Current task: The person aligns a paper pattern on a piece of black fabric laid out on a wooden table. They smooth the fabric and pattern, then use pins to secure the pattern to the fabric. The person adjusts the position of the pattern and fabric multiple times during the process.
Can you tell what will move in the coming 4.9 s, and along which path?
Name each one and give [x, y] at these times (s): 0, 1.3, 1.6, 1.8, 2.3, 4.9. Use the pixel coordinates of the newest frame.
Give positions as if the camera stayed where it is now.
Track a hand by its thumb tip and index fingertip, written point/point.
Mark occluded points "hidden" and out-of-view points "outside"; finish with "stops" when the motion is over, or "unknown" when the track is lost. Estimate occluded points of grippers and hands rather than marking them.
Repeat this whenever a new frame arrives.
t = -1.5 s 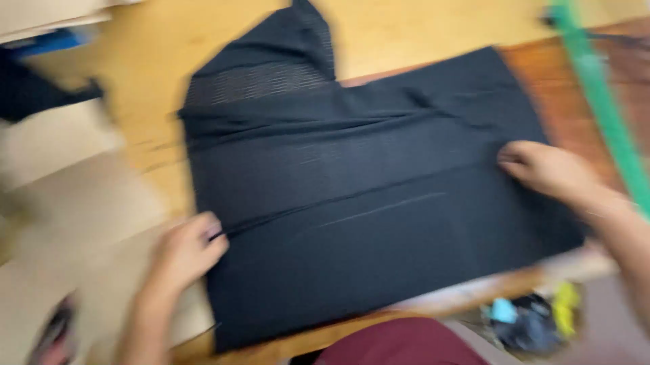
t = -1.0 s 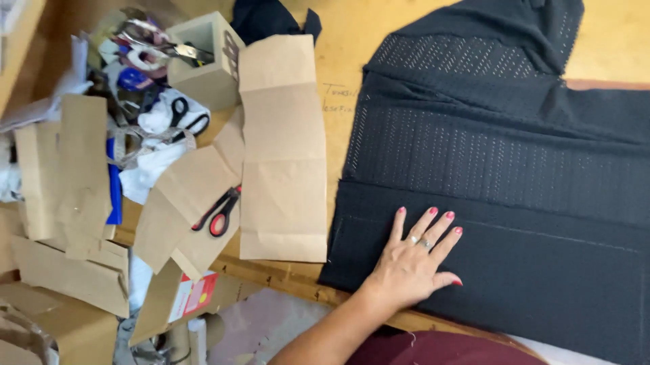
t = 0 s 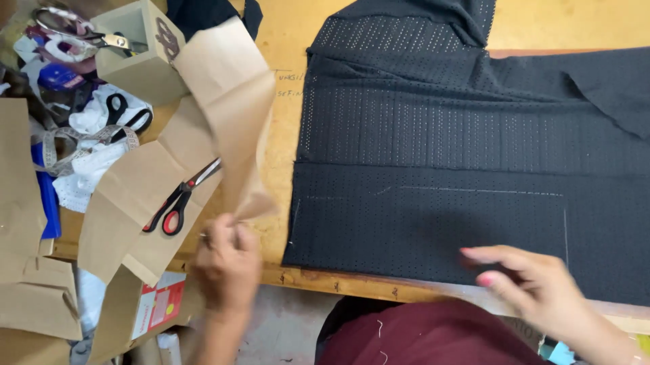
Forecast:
creased beige paper pattern piece: [236, 117] [583, 230] [481, 221] [443, 233] [425, 224] [416, 230]
left hand: [235, 230]/[242, 223] [370, 212]/[378, 191] [336, 235]/[344, 229] [336, 264]/[342, 255] [326, 262]/[332, 257] [294, 271]/[300, 262]

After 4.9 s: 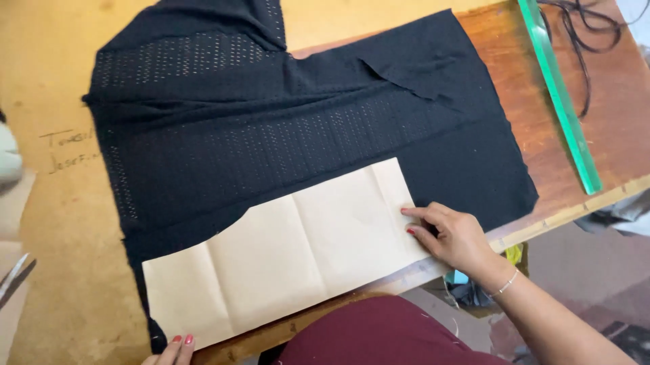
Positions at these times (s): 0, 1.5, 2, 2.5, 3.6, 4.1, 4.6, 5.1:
black perforated fabric: [310, 152] [310, 152] [310, 152] [310, 152] [325, 78] [314, 139] [324, 146] [321, 151]
creased beige paper pattern piece: [289, 255] [243, 239] [103, 210] outside [4, 219] stops
right hand: [412, 229]/[404, 210] [373, 216]/[362, 211] [201, 180]/[176, 143] [432, 96]/[437, 75] outside [475, 103]/[463, 92] [500, 117]/[488, 110] [531, 81]/[519, 75]

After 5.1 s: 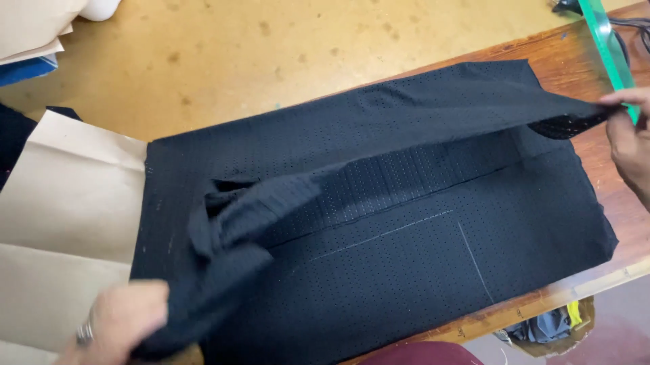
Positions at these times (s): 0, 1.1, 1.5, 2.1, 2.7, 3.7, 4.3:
black perforated fabric: [376, 203] [377, 211] [371, 214] [370, 215] [368, 217] [339, 224] [342, 214]
left hand: [172, 320]/[166, 315] [172, 344]/[187, 317] [232, 359]/[267, 339] [231, 364]/[259, 347] [222, 363]/[255, 335] [177, 233]/[178, 213] [167, 212]/[161, 220]
right hand: [614, 115]/[597, 108] [597, 120]/[582, 121] [542, 156]/[522, 140] [318, 283]/[314, 261] [348, 289]/[347, 288] [356, 210]/[347, 197] [518, 143]/[516, 132]

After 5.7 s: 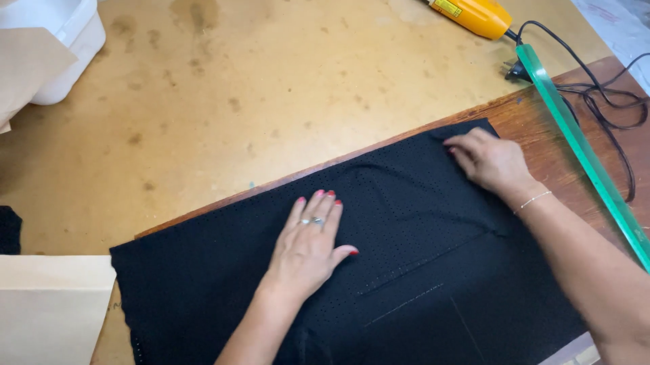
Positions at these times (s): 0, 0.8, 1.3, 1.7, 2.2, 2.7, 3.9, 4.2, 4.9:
black perforated fabric: [355, 274] [340, 274] [338, 277] [343, 273] [343, 272] [334, 272] [331, 272] [329, 269] [344, 272]
left hand: [355, 249]/[338, 201] [384, 245]/[373, 193] [383, 243]/[372, 191] [384, 245]/[373, 191] [383, 245]/[373, 193] [360, 267]/[366, 274] [383, 291]/[380, 239] [370, 268]/[380, 256] [358, 280]/[359, 281]
right hand: [455, 148]/[451, 139] [412, 171]/[396, 159] [467, 180]/[451, 163] [472, 182]/[465, 164] [410, 166]/[398, 155] [458, 242]/[453, 231] [509, 189]/[508, 174] [500, 193]/[502, 179] [414, 261]/[417, 257]

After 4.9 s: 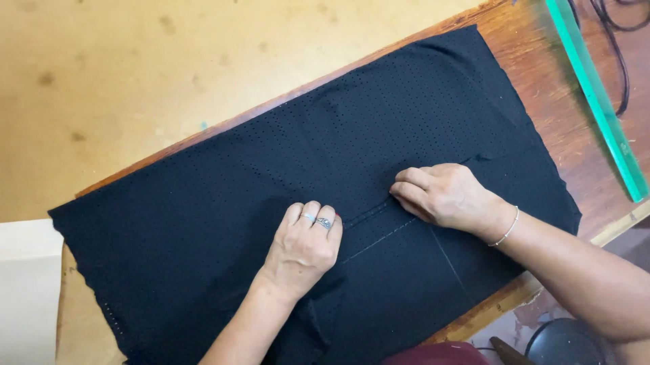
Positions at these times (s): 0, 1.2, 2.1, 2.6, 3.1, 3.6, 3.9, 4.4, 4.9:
black perforated fabric: [320, 213] [343, 195] [344, 201] [330, 204] [338, 212] [345, 216] [353, 210] [359, 206] [360, 214]
left hand: [334, 221]/[336, 221] [393, 172]/[352, 110] [392, 180]/[350, 110] [394, 178]/[350, 111] [395, 177]/[349, 110] [327, 219]/[287, 172] [340, 230]/[288, 173] [285, 200]/[238, 149] [263, 223]/[210, 176]
right hand: [394, 196]/[397, 191] [478, 21]/[485, 32] [488, 44]/[492, 48] [472, 72]/[456, 58] [498, 87]/[494, 70] [475, 93]/[476, 70] [392, 117]/[380, 95] [272, 158]/[245, 141] [254, 183]/[237, 155]

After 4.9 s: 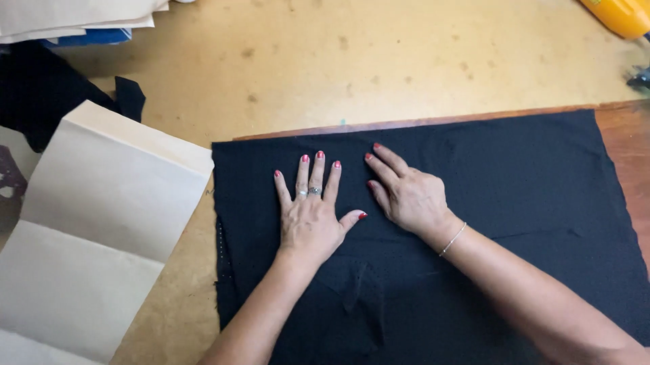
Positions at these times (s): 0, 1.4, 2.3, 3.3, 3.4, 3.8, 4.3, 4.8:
black perforated fabric: [427, 248] [385, 243] [371, 222] [371, 222] [371, 222] [371, 222] [371, 222] [441, 232]
creased beige paper pattern piece: [96, 238] [96, 238] [96, 238] [96, 238] [96, 238] [117, 237] [96, 246] [107, 240]
left hand: [364, 215]/[341, 162] [313, 240]/[281, 194] [211, 350]/[176, 332] outside outside outside outside outside
right hand: [374, 179]/[369, 153] [591, 187]/[604, 171] outside unknown

